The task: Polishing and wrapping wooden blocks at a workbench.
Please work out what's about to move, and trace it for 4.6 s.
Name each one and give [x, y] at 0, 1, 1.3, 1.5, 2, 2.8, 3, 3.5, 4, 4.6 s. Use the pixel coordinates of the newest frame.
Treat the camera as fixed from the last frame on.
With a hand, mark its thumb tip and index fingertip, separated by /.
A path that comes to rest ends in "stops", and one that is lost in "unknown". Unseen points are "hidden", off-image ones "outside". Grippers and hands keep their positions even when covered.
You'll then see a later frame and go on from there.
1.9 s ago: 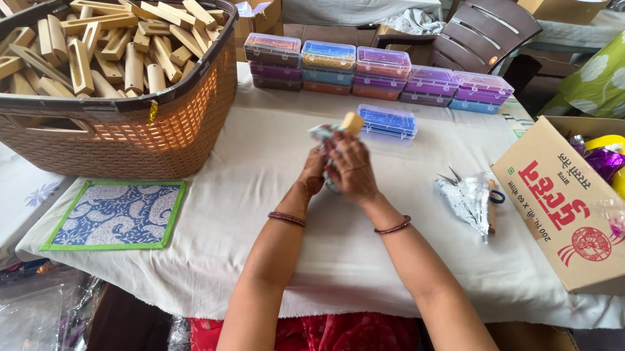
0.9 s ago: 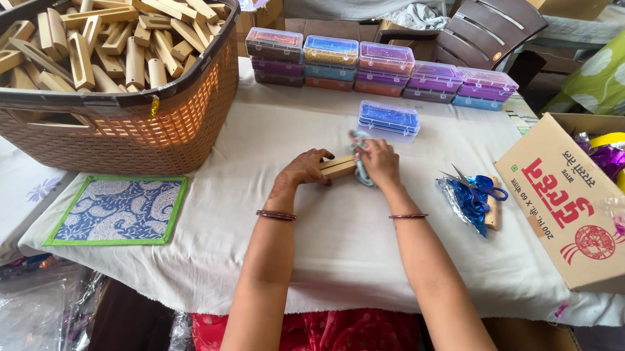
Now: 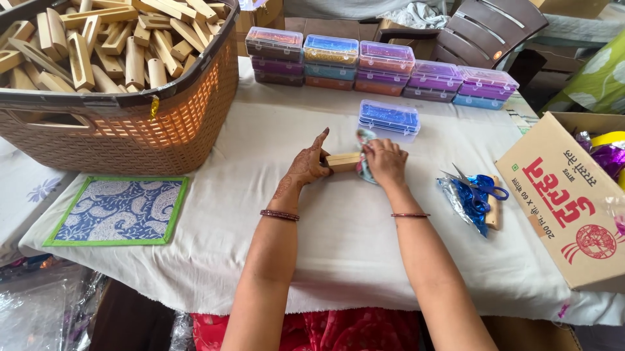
slotted wooden block: [348, 161] [351, 160] [347, 159] [356, 159] [352, 159] [346, 163] [350, 160] [351, 123] [361, 152] [363, 153]
light blue floral cloth: [366, 156] [377, 157] [349, 146] [332, 154] [388, 135] [357, 166] [361, 165] [336, 139] [390, 134] [339, 145]
left hand: [329, 173]/[325, 127] [335, 175]/[322, 122] [332, 175]/[320, 122] [328, 170]/[320, 122] [335, 175]/[321, 122] [339, 176]/[339, 133] [340, 169]/[342, 153] [328, 138]/[344, 140] [348, 151]/[355, 156] [339, 148]/[352, 153]
right hand: [362, 150]/[368, 143] [375, 144]/[384, 142] [342, 146]/[353, 136] [328, 162]/[331, 146] [390, 134]/[394, 120] [353, 151]/[363, 151] [356, 147]/[365, 148] [332, 160]/[330, 138] [389, 130]/[396, 120] [337, 160]/[342, 142]

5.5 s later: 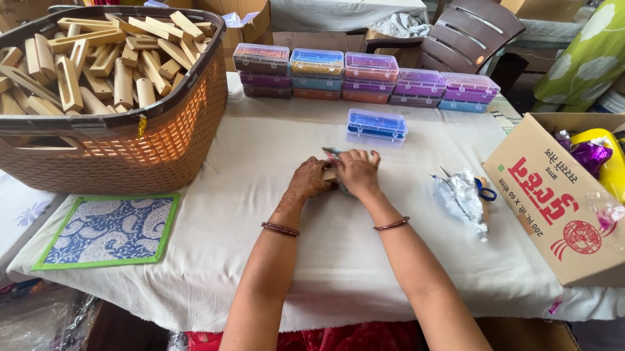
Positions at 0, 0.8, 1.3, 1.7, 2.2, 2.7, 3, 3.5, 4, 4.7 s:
light blue floral cloth: [335, 158] [332, 160] [375, 140] [335, 160] [344, 149] [364, 168] [360, 152] [351, 160] [336, 160] [366, 152]
left hand: [338, 186]/[329, 166] [328, 187]/[323, 171] [329, 187]/[325, 168] [328, 188]/[323, 170] [329, 187]/[324, 169] [329, 187]/[325, 170] [329, 187]/[324, 169] [330, 186]/[326, 169] [332, 188]/[322, 151] [334, 187]/[325, 148]
right hand: [337, 161]/[342, 158] [328, 164]/[335, 159] [378, 145]/[375, 137] [334, 161]/[340, 158] [338, 153]/[348, 150] [357, 155]/[363, 154] [351, 146]/[361, 148] [348, 156]/[358, 154] [331, 159]/[339, 156] [358, 147]/[368, 148]

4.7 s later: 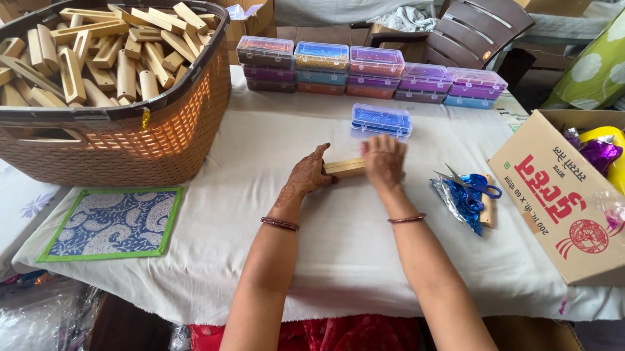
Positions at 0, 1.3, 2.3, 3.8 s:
slotted wooden block: [350, 167] [343, 129] [347, 136] [348, 156]
light blue floral cloth: [369, 149] [323, 157] [328, 155] [369, 148]
left hand: [337, 184]/[327, 144] [330, 142]/[342, 145] [327, 144]/[337, 147] [332, 155]/[341, 155]
right hand: [361, 143]/[371, 145] [319, 175]/[320, 155] [320, 172]/[319, 146] [369, 138]/[382, 122]

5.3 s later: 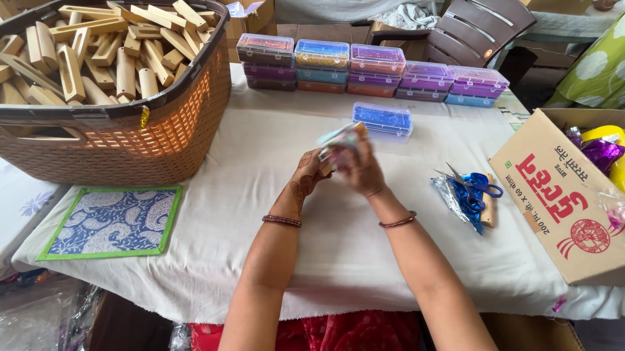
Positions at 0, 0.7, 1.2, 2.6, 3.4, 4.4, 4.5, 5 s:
slotted wooden block: [346, 142] [354, 159] [345, 164] hidden [336, 173] [366, 155] [378, 149] [343, 141]
light blue floral cloth: [341, 144] [382, 128] [359, 147] [423, 174] stops
blue and silver foil sheet: [461, 200] [461, 200] [461, 200] [381, 155] [312, 160] [341, 152] [347, 150] [346, 169]
left hand: [324, 146]/[331, 151] [344, 159]/[343, 155] [339, 180]/[330, 161] [350, 151]/[356, 149] [294, 144]/[288, 146] [341, 190]/[342, 172] [341, 194]/[347, 169] [340, 176]/[343, 168]
right hand: [335, 159]/[335, 141] [372, 138]/[375, 122] [354, 152]/[360, 144] [354, 145]/[356, 138] [348, 178]/[350, 155] [363, 157]/[366, 150] [370, 148]/[382, 142] [347, 146]/[356, 134]

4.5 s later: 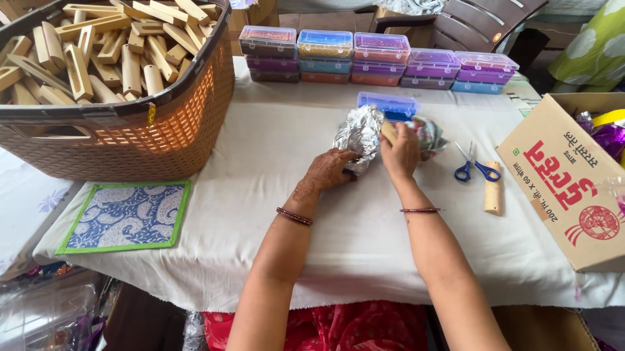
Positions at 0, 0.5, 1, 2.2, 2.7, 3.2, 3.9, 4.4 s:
slotted wooden block: [390, 135] [353, 128] [358, 133] [339, 153] [330, 168] [333, 171] [334, 163] hidden
blue and silver foil sheet: [358, 137] [358, 155] [351, 161] [342, 161] [336, 159] [334, 159] [334, 153] [336, 152]
left hand: [354, 180]/[359, 156] [352, 163]/[354, 155] [351, 161]/[340, 154] [319, 139]/[318, 131] [333, 162]/[329, 147] [325, 177]/[331, 156] [323, 187]/[321, 163] [322, 168]/[313, 158]
right hand: [381, 133]/[394, 127] [358, 132]/[367, 120] [364, 134]/[368, 126] [348, 163]/[348, 148] [338, 169]/[340, 154] [347, 189]/[341, 162] [345, 171]/[351, 163] [353, 163]/[361, 161]

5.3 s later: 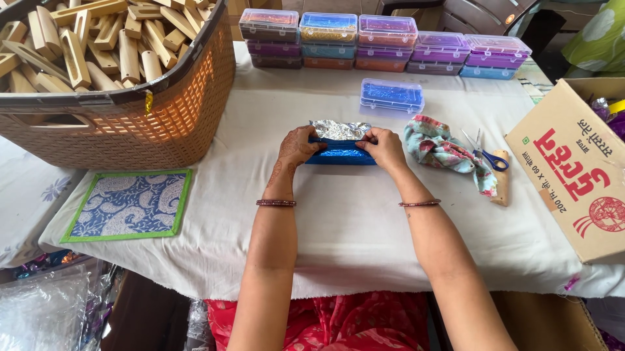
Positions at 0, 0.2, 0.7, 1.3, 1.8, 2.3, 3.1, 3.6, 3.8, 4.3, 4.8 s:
left hand: [326, 147]/[317, 139] [326, 146]/[317, 137] [325, 144]/[315, 135] [325, 145]/[316, 137] [323, 143]/[315, 136] [342, 155]/[339, 145] [332, 168]/[333, 145] [318, 164]/[306, 139] [332, 172]/[326, 146] [340, 147]/[333, 141] [333, 149]/[327, 148]
right hand: [356, 144]/[364, 143] [356, 144]/[363, 142] [368, 130]/[363, 126] [331, 161]/[342, 154] [335, 161]/[342, 143] [340, 160]/[344, 143] [337, 161]/[341, 142] [337, 163]/[341, 143] [336, 162]/[341, 142] [335, 163]/[341, 143] [337, 159]/[346, 146]

